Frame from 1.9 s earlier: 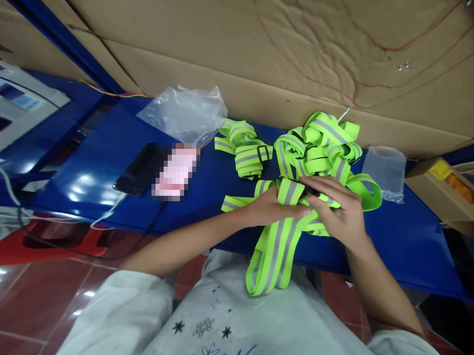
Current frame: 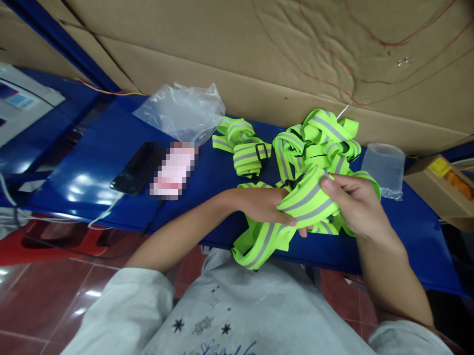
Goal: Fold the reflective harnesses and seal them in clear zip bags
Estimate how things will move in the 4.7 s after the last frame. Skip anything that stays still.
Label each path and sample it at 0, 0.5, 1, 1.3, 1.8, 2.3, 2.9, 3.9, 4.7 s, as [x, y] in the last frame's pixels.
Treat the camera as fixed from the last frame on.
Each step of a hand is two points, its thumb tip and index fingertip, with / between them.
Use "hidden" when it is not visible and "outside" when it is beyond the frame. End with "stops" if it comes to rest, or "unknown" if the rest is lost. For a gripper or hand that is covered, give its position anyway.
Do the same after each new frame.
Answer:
neon green reflective harness: [295, 209] [290, 208] [306, 207] [294, 210] [300, 211] [293, 205] [303, 212] [305, 206] [302, 197]
left hand: [305, 227]/[307, 238] [307, 219]/[306, 223] [313, 241]/[320, 241] [309, 228]/[311, 241] [307, 238]/[313, 243] [305, 230]/[305, 228] [312, 246]/[320, 240] [298, 244]/[304, 239] [299, 232]/[308, 220]
right hand: [317, 180]/[310, 185] [293, 205]/[289, 177] [321, 178]/[316, 175] [300, 182]/[292, 177] [305, 179]/[293, 174] [286, 213]/[290, 175] [303, 200]/[305, 176] [309, 179]/[296, 182] [294, 197]/[303, 170]

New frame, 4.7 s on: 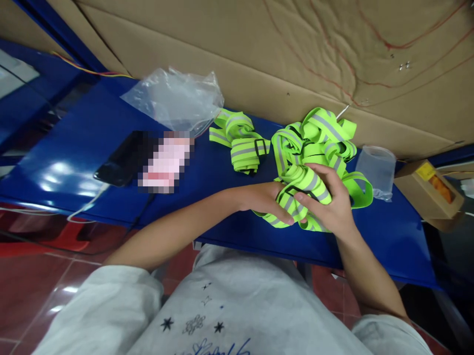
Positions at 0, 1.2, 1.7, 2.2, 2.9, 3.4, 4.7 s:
neon green reflective harness: [301, 195] [306, 199] [307, 193] [299, 177] [301, 185] [318, 190] [308, 196]
left hand: [296, 229]/[305, 218] [298, 221]/[290, 226] [308, 215]/[304, 168] [308, 193]/[292, 161] [312, 229]/[320, 153] [159, 172]/[142, 143] [187, 124]/[185, 127]
right hand: [292, 195]/[303, 168] [315, 175]/[305, 169] [309, 175]/[301, 174] [291, 189]/[288, 189] [284, 196]/[288, 177] [306, 192]/[314, 182] [301, 195]/[312, 182]

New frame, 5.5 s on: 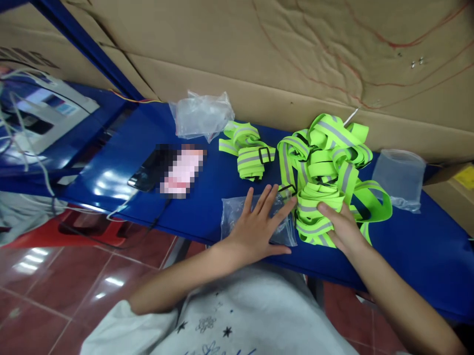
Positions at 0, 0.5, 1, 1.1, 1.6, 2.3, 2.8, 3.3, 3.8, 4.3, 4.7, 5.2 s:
neon green reflective harness: [317, 213] [316, 215] [308, 221] [304, 222] [302, 222] [299, 224] [295, 222] [292, 229] [289, 231] [283, 230] [274, 240] [246, 220]
clear zip bag: [258, 221] [258, 223] [259, 226] [259, 228] [254, 217] [250, 219] [245, 218] [243, 220] [247, 223] [243, 222] [242, 225] [247, 223]
left hand: [290, 254]/[295, 200] [280, 220]/[291, 199] [287, 236]/[290, 235] [283, 235]/[287, 232] [283, 224]/[287, 223] [289, 238]/[289, 200] [288, 237]/[289, 194] [285, 238]/[294, 200] [279, 220]/[287, 206] [278, 221]/[285, 209] [274, 231]/[284, 221] [295, 244]/[305, 233]
right hand: [315, 203]/[311, 192] [310, 206]/[312, 195] [308, 224]/[306, 209] [307, 221]/[295, 211] [305, 224]/[292, 218] [304, 223]/[292, 205] [295, 230]/[286, 205] [293, 238]/[284, 213] [288, 235]/[279, 225] [297, 231]/[281, 221] [291, 243]/[277, 245] [295, 261]/[292, 265]

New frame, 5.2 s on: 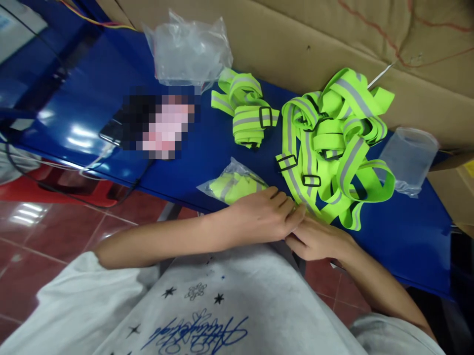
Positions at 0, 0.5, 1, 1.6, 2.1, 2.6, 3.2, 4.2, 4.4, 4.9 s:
neon green reflective harness: [238, 189] [255, 193] [274, 197] [276, 192] [275, 190] [274, 192] [277, 198] [277, 215] stops
clear zip bag: [238, 189] [272, 198] [276, 191] [276, 186] [276, 185] [274, 187] [276, 193] [277, 211] stops
right hand: [286, 233]/[282, 235] [286, 229]/[279, 225] [309, 183]/[314, 177] [317, 171]/[317, 177] [317, 171]/[318, 176] [312, 173]/[314, 176] [310, 178]/[311, 183] [302, 182]/[306, 187] [302, 183]/[304, 188] [298, 185]/[301, 188]

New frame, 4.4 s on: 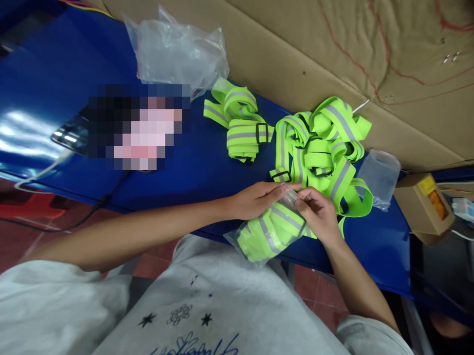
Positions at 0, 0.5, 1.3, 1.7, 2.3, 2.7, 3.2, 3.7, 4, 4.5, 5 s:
neon green reflective harness: [270, 232] [268, 233] [265, 229] [271, 228] [291, 145] [291, 145] [291, 145] [283, 143] [312, 108] [92, 17] [76, 40]
clear zip bag: [270, 228] [268, 230] [265, 229] [272, 226] [294, 142] [294, 142] [294, 142] [285, 140] [320, 101] [92, 6] [75, 34]
left hand: [290, 189]/[305, 190] [289, 190]/[288, 195] [291, 199]/[291, 200] [287, 190]/[287, 175] [273, 128]/[286, 113] [254, 163]/[261, 123] [257, 159]/[258, 122] [247, 146]/[246, 117] [250, 149]/[249, 121] [269, 173]/[272, 148] [266, 173]/[272, 149]
right hand: [296, 200]/[298, 205] [292, 202]/[294, 205] [292, 205]/[291, 206] [310, 202]/[311, 214] [354, 191]/[348, 182] [309, 194]/[307, 190] [286, 199]/[282, 190] [299, 162]/[288, 137] [329, 132]/[318, 94] [143, 37]/outside [112, 52]/[57, 6]

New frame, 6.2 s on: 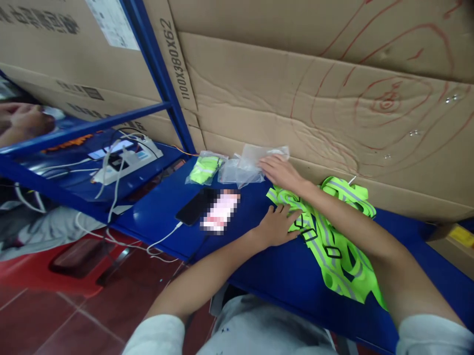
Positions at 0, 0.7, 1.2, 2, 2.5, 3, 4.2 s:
neon green reflective harness: [286, 205] [289, 206] [298, 220] [291, 205] [297, 245] [292, 253] [308, 239]
clear zip bag: [264, 158] [247, 166] stops
left hand: [300, 232]/[300, 210] [306, 225]/[298, 193] [312, 239]/[312, 209] [293, 197]/[292, 194] [312, 222]/[314, 214] [296, 240]/[313, 223] [294, 237]/[307, 223]
right hand: [264, 173]/[257, 168] [319, 226]/[315, 202] [317, 230]/[314, 224] [319, 236]/[320, 222] [316, 236]/[316, 225] [295, 290]/[290, 263] [319, 249]/[316, 242]

